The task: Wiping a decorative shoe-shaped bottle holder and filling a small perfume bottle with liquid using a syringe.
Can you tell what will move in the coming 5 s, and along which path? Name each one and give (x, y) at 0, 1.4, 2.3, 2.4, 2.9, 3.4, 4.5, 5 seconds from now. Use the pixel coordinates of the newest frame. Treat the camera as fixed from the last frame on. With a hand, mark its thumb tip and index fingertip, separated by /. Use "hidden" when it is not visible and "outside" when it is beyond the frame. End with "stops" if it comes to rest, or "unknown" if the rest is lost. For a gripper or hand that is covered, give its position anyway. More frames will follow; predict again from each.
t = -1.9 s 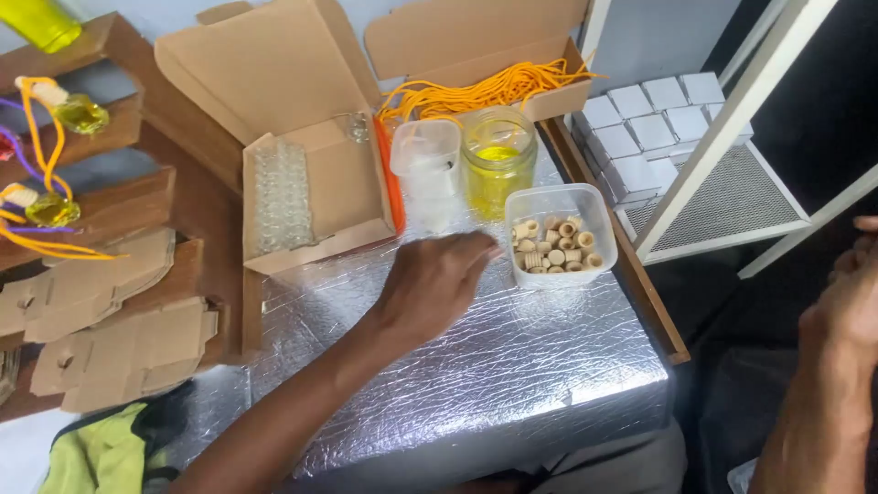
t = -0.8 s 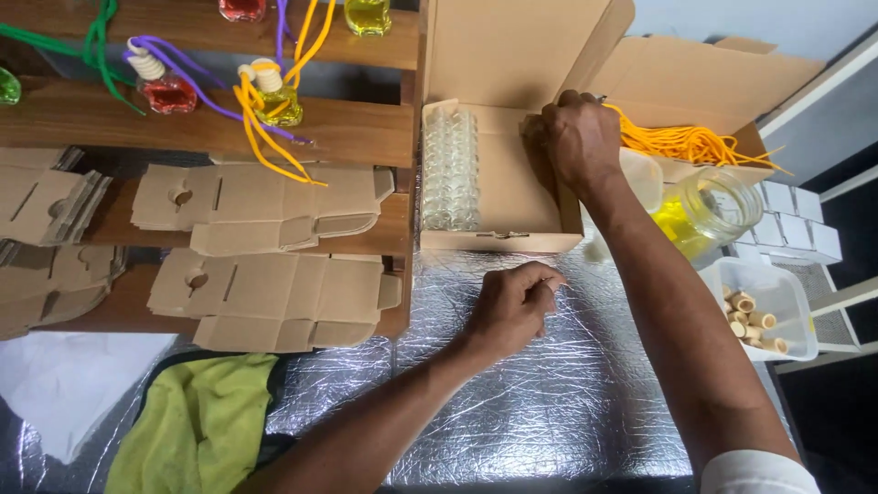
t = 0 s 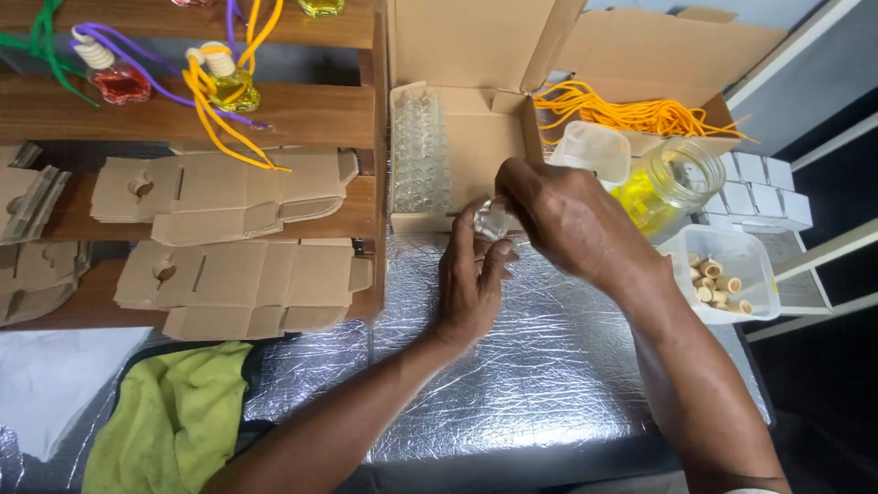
small clear glass bottle: (490, 220) (507, 239) (463, 227) (430, 216) hidden hidden hidden hidden
green and gray microfiber cloth: (171, 419) (321, 401) (517, 266) (520, 265) (528, 251) (525, 294) (516, 313) (518, 313)
left hand: (502, 239)/(487, 202) (523, 249)/(517, 240) (480, 226)/(480, 212) (454, 212)/(455, 198) (495, 251)/(504, 232) (500, 267)/(515, 249) (507, 269)/(515, 255) (508, 277)/(516, 244)
right hand: (512, 200)/(518, 207) (433, 358)/(429, 344) (533, 238)/(538, 210) (544, 232)/(551, 209) (535, 259)/(533, 232) (530, 249)/(526, 244) (537, 234)/(550, 278) (535, 231)/(536, 279)

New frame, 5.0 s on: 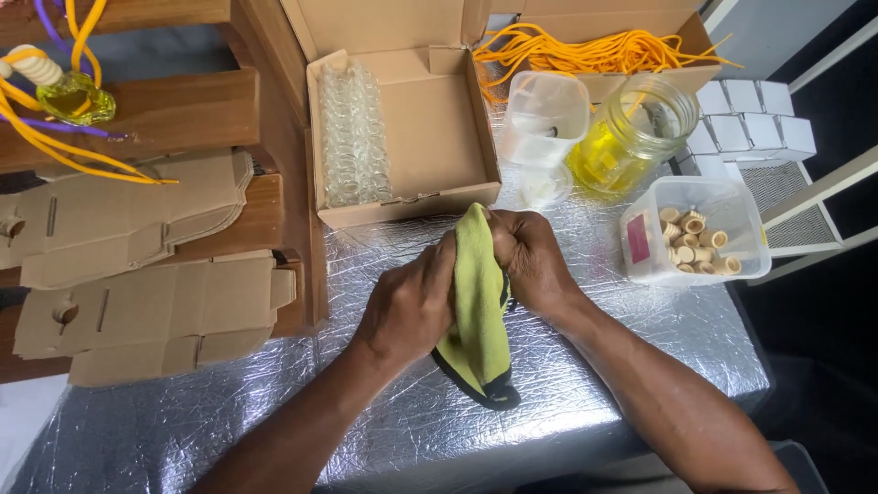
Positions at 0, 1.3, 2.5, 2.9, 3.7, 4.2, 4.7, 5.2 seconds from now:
green and gray microfiber cloth: (476, 305) (479, 298) (446, 335) (453, 317) (460, 311) (464, 318) (455, 325) (457, 299)
left hand: (460, 267)/(464, 229) (453, 244)/(468, 225) (452, 252)/(460, 249) (453, 241)/(478, 259) (441, 227)/(472, 261) (454, 221)/(478, 229) (463, 256)/(479, 273) (448, 192)/(496, 252)
right hand: (482, 211)/(492, 264) (496, 202)/(502, 249) (450, 306)/(447, 230) (459, 247)/(448, 207) (460, 257)/(449, 204) (459, 273)/(449, 207) (462, 283)/(458, 242) (471, 229)/(466, 239)

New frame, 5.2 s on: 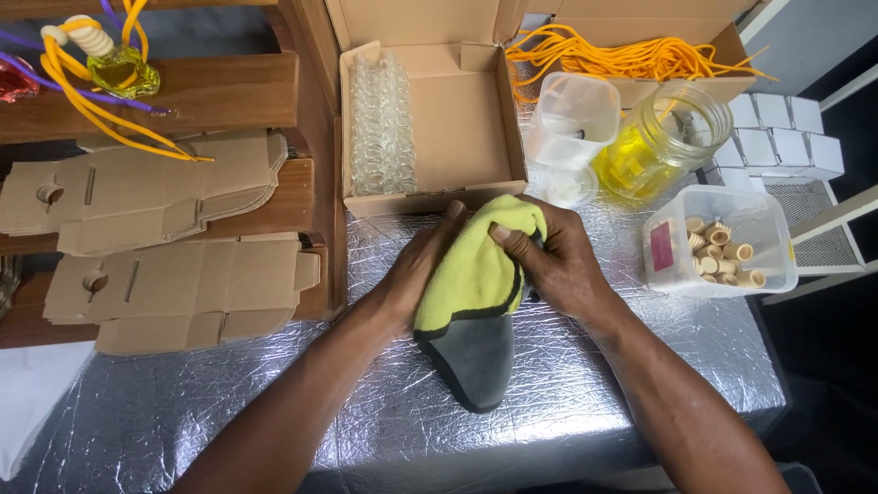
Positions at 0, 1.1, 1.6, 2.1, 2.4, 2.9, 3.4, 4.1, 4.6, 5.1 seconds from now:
small clear glass bottle: hidden hidden (457, 221) (480, 242) (477, 223) (488, 226) hidden hidden (492, 237) (517, 254)
green and gray microfiber cloth: (475, 296) (486, 319) (481, 307) (466, 287) (457, 278) (448, 279) (490, 255) (467, 273) (455, 277) (454, 277)
left hand: (474, 188)/(517, 252) (458, 216)/(477, 269) (454, 247)/(473, 194) (513, 282)/(486, 192) (495, 242)/(474, 238) (461, 200)/(464, 210) (452, 235)/(462, 204) (463, 248)/(448, 241) (446, 243)/(435, 237) (414, 261)/(408, 256)
right hand: (494, 228)/(487, 237) (469, 262)/(469, 177) (486, 238)/(491, 230) (480, 238)/(478, 208) (484, 232)/(507, 165) (488, 235)/(487, 205) (489, 222)/(484, 201) (495, 234)/(496, 220) (488, 237)/(478, 223) (481, 235)/(481, 229)

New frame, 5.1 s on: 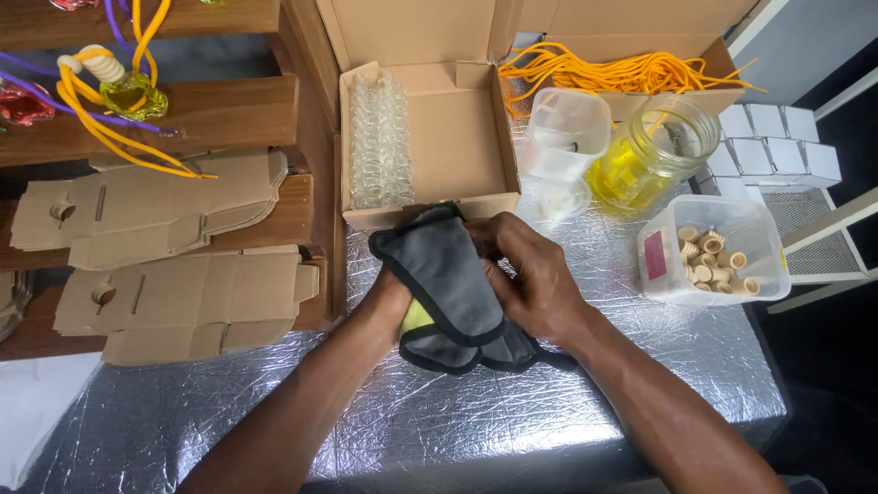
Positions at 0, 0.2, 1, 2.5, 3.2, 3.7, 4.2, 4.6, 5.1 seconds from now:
green and gray microfiber cloth: (450, 290) (456, 282) (447, 291) (434, 274) (410, 257) (437, 269) (430, 279) (437, 286) (450, 292)
left hand: (411, 274)/(404, 269) (411, 276)/(405, 271) (417, 282)/(413, 277) (423, 281)/(421, 275) (425, 277)/(424, 272) (427, 276)/(427, 270) (461, 263)/(459, 255) (479, 265)/(476, 254) (455, 263)/(447, 260)
right hand: (468, 248)/(467, 243) (478, 232)/(472, 229) (466, 252)/(455, 232) (478, 237)/(477, 194) (474, 258)/(479, 276) (516, 216)/(495, 244) (472, 241)/(472, 230) (490, 227)/(487, 265) (504, 218)/(495, 268)

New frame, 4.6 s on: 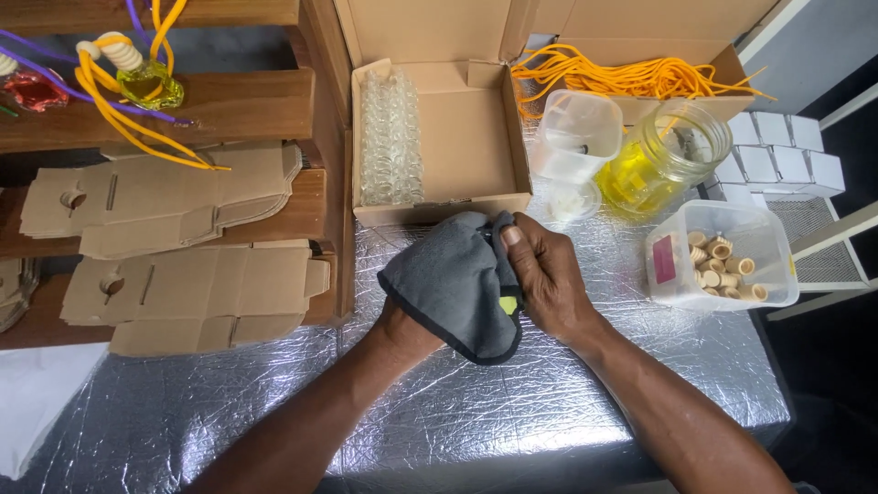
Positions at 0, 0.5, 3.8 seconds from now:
left hand: (500, 264)/(496, 254) (477, 262)/(467, 259) unknown

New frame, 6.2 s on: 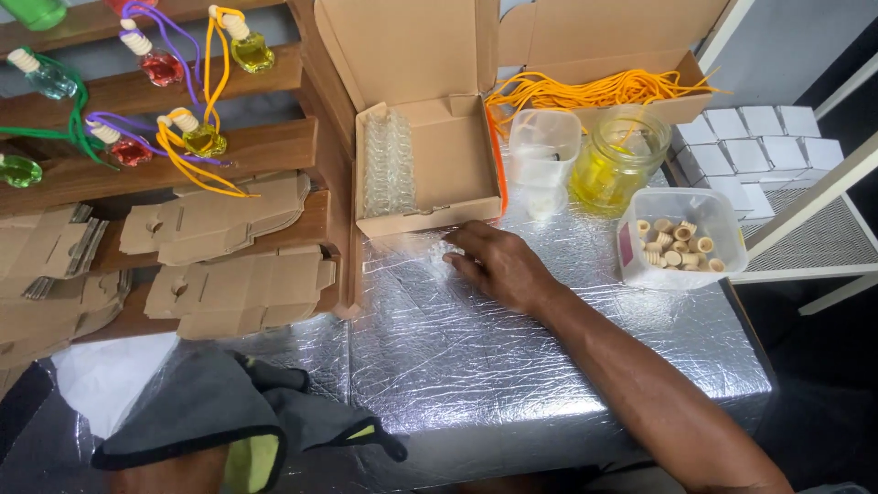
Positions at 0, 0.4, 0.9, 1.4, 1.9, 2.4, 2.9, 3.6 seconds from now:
green and gray microfiber cloth: hidden (237, 406) (235, 424) (239, 397) (190, 366) (190, 366) (190, 366) hidden
clear plastic syringe: (549, 156) (549, 156) (549, 156) hidden hidden hidden hidden (618, 90)
right hand: (451, 252)/(447, 241) (461, 261)/(454, 246) (517, 193)/(508, 183) (571, 165)/(559, 167) (552, 139)/(544, 137) (537, 142)/(544, 146) (564, 119)/(565, 117) (639, 117)/(613, 61)

